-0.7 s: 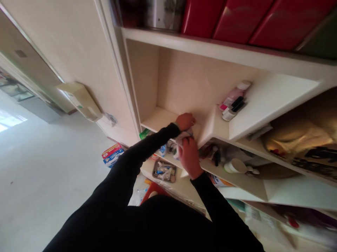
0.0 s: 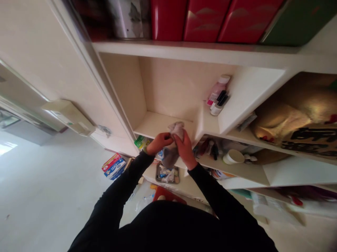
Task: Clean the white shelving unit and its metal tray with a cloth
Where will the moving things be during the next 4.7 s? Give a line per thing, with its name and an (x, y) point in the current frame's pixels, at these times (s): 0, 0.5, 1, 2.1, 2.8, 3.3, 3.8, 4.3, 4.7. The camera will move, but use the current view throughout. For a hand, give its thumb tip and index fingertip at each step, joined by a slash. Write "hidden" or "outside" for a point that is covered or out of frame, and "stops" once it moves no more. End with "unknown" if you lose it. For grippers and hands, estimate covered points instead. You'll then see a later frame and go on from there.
grey cloth: (174, 142) (167, 127) hidden (183, 128) (190, 130) (189, 131) (189, 127) (156, 121) (185, 130)
small green ring: hidden (208, 123) (216, 124) stops
left hand: (175, 138)/(170, 142) (199, 122)/(199, 124) (192, 116)/(197, 115) (181, 140)/(184, 134) (188, 137)/(190, 136) (192, 129)/(191, 128) (192, 137)/(191, 135) (158, 130)/(161, 123) (191, 150)/(194, 142)
right hand: (176, 134)/(177, 129) (164, 135)/(165, 128) unknown

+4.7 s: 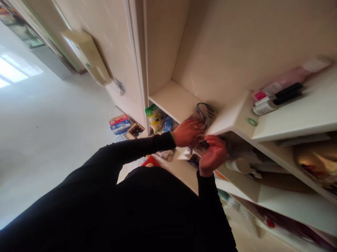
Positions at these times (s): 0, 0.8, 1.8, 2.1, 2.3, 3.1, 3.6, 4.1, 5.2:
grey cloth: (203, 115) (204, 119) (203, 118) (204, 108) (188, 95) (192, 103) (183, 96) (170, 104) (179, 95)
left hand: (199, 138)/(206, 132) (214, 115)/(213, 114) (199, 141)/(205, 130) (201, 116)/(206, 110) (189, 102)/(192, 96) (156, 93)/(151, 80) (151, 67)/(130, 49) (152, 71)/(128, 49) (153, 74)/(130, 53)
right hand: (218, 149)/(206, 143) (215, 146)/(205, 142) (215, 155)/(219, 140) (205, 156)/(199, 141) (198, 147)/(201, 129) (178, 112)/(188, 104) (169, 100)/(176, 93) (167, 108)/(164, 104) (166, 92)/(173, 89)

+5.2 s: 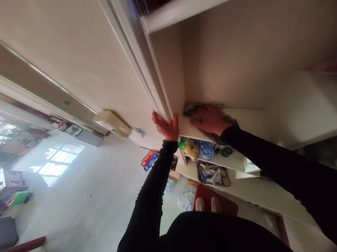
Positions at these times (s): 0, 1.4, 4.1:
grey cloth: (205, 114) (198, 134) hidden
left hand: (173, 112)/(148, 108) (165, 110)/(147, 107) (171, 111)/(154, 107)
right hand: (191, 119)/(194, 112) (196, 140)/(190, 139) unknown

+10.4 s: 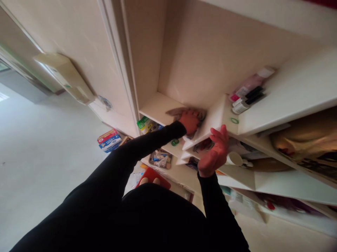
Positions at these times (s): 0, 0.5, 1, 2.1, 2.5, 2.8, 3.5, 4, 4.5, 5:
grey cloth: (189, 115) (195, 127) (226, 121) (136, 164) (117, 173) (131, 166) (148, 137) (154, 100) (195, 124) (220, 109)
left hand: (195, 126)/(198, 123) (198, 124)/(207, 119) (209, 134)/(215, 132) unknown
right hand: (213, 152)/(211, 130) (213, 164)/(221, 145) (213, 142)/(242, 118) (203, 173)/(201, 164) (165, 170)/(163, 164) (138, 179)/(136, 159) (181, 145)/(174, 147) (202, 172)/(194, 169) (201, 170)/(194, 168) (207, 181)/(200, 177)

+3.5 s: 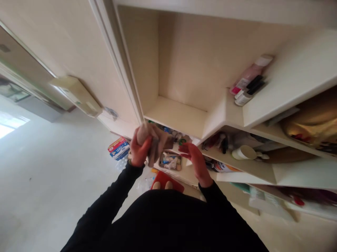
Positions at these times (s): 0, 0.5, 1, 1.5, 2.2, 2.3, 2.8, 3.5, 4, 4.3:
grey cloth: (156, 140) (157, 105) (199, 122) (222, 104) (194, 112) (195, 123) (159, 104) (157, 98) (196, 122) (158, 108)
left hand: (151, 135)/(148, 127) (176, 106)/(173, 101) (202, 122)/(205, 120) (221, 106)/(226, 101) (199, 121)/(204, 113) (196, 125)/(200, 117) (169, 107)/(170, 100) (165, 102)/(164, 99) (200, 130)/(204, 124) (168, 114)/(166, 108)
right hand: (188, 144)/(181, 147) (213, 169)/(205, 167) (212, 168)/(205, 166) (221, 179)/(213, 176) (205, 169)/(199, 168) (205, 170)/(199, 169) (202, 173)/(198, 172) (198, 174)/(194, 174) (198, 175)/(194, 174) (196, 172)/(193, 173)

